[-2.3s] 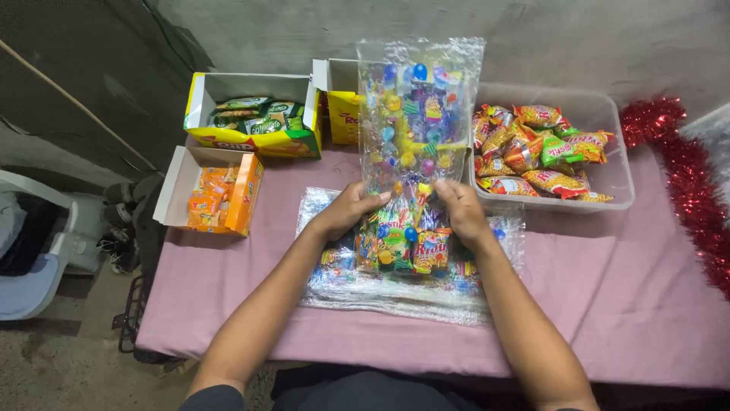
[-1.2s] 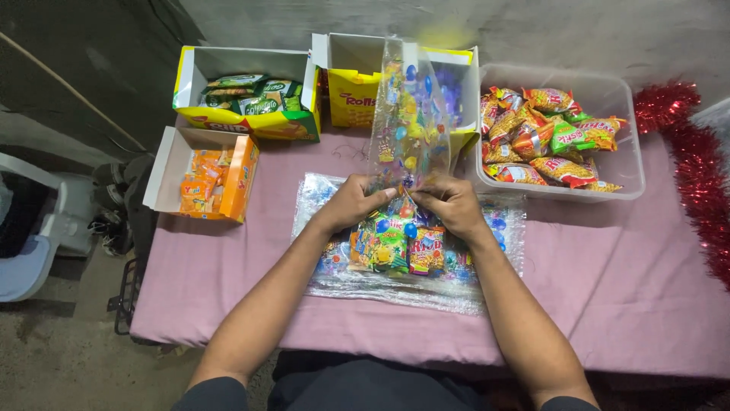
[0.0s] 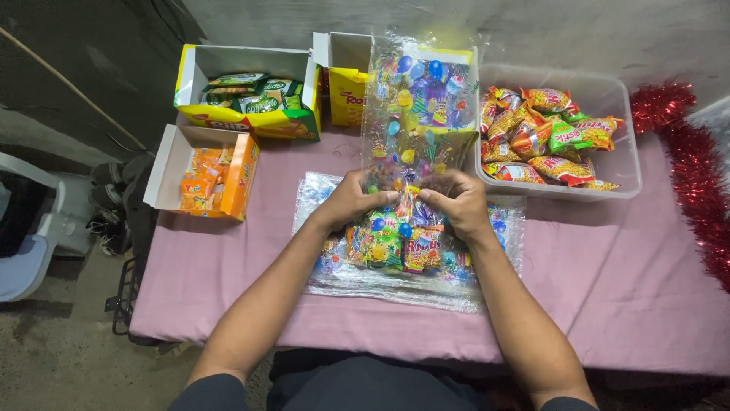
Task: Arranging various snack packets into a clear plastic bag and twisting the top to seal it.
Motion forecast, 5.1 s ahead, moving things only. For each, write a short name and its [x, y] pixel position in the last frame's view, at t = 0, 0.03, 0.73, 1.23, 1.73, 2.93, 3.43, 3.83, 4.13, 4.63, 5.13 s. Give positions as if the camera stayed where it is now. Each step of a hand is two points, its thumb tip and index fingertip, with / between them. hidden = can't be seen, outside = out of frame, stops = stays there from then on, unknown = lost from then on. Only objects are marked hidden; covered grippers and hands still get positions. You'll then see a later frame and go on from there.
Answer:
left hand: [396, 197]/[398, 185] [395, 198]/[398, 185] [385, 188]/[387, 172] [396, 190]/[397, 174] [395, 191]/[396, 176] [374, 169]/[388, 179] [372, 172]/[388, 175] [366, 183]/[378, 177] [365, 178]/[375, 172] [366, 183]/[373, 182] [363, 174]/[374, 172]
right hand: [416, 191]/[424, 181] [417, 191]/[424, 181] [424, 188]/[436, 175] [414, 190]/[433, 174] [418, 190]/[430, 170] [451, 169]/[436, 173] [455, 172]/[437, 183] [443, 165]/[433, 163] [436, 174]/[433, 165] [442, 178]/[440, 185] [452, 173]/[441, 181]

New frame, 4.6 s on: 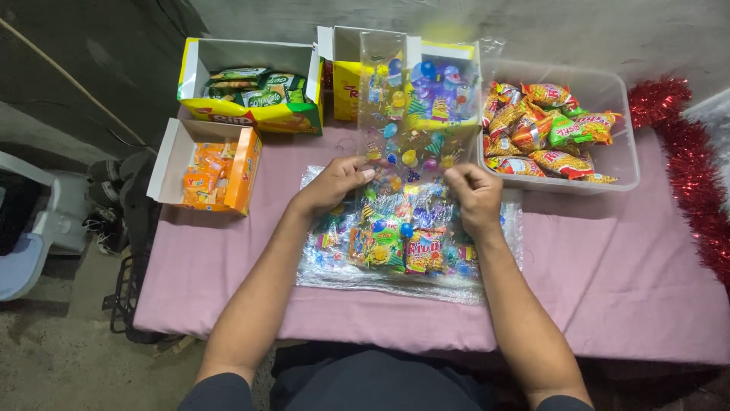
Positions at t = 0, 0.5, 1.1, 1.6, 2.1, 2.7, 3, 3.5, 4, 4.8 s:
clear balloon-print bag filled with snacks: [412, 160] [413, 160] [410, 161] [409, 163] [412, 162] [410, 168] [408, 173] [407, 175] [402, 175] [407, 178]
left hand: [371, 174]/[378, 174] [368, 166]/[378, 164] [369, 168]/[377, 163] [361, 171]/[366, 152] [408, 160]/[346, 118] [394, 170]/[372, 142] [410, 180]/[386, 160] [416, 178]/[405, 172] [422, 186]/[414, 182] [416, 189]/[408, 188]
right hand: [446, 170]/[444, 176] [456, 165]/[445, 173] [450, 171]/[444, 174] [449, 171]/[443, 175] [449, 172]/[443, 175] [449, 174]/[443, 180] [446, 176]/[440, 184] [446, 175]/[440, 175] [417, 121]/[433, 85] [453, 92]/[444, 65]

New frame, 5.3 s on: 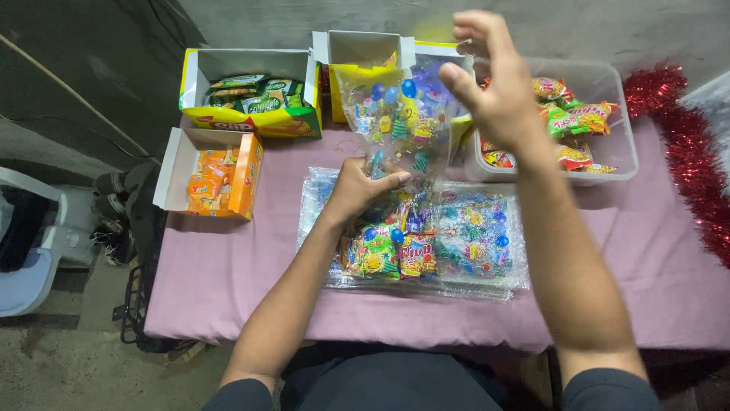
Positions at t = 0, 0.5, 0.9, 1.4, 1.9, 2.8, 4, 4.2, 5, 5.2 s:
left hand: [407, 175]/[400, 178] [408, 178]/[398, 173] [403, 175]/[395, 171] [402, 167]/[394, 163] [404, 167]/[396, 158] [410, 182]/[403, 172] [414, 186]/[407, 180] [413, 177]/[408, 171] stops
right hand: [443, 70]/[456, 23] [453, 108]/[450, 129] [433, 129]/[443, 106] [412, 172]/[423, 166] [415, 172]/[423, 168] [415, 176]/[421, 171] [421, 169]/[424, 174] [407, 180]/[421, 169] [421, 170]/[427, 166] [426, 165]/[431, 164]

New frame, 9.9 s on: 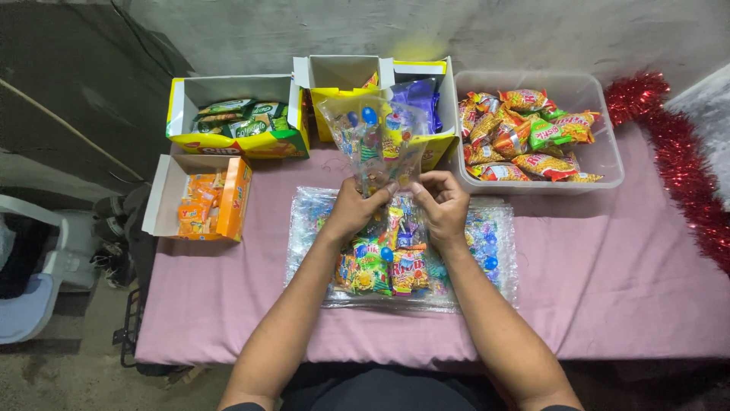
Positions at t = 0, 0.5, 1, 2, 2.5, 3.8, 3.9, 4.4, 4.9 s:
clear balloon-print bag filled with snacks: [388, 192] [387, 195] [386, 193] [393, 205] [385, 193] [389, 194] stops
left hand: [400, 190]/[395, 185] [394, 197]/[395, 190] [397, 190]/[394, 189] [402, 204]/[399, 204] [398, 195]/[395, 190] [403, 196]/[400, 190] [402, 195]/[399, 191] stops
right hand: [413, 182]/[421, 175] [413, 183]/[415, 179] [416, 183]/[420, 182] [442, 98]/[440, 109] [408, 176]/[412, 158] [418, 179]/[423, 178] [417, 181]/[421, 180] [420, 184]/[423, 185] [418, 182]/[421, 187]

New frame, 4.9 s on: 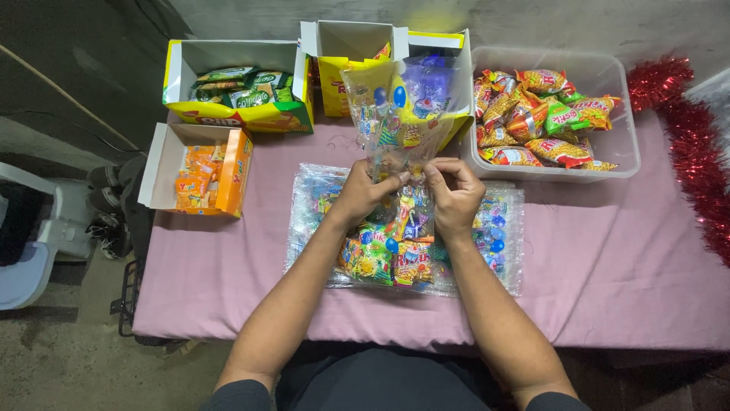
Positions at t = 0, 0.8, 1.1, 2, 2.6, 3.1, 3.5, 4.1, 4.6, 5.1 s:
right hand: [428, 163]/[431, 167] [423, 163]/[427, 162] [426, 162]/[430, 163] [427, 167]/[429, 167] [423, 170]/[429, 171] [416, 169]/[422, 167] [411, 170]/[418, 164] [413, 171]/[421, 165] stops

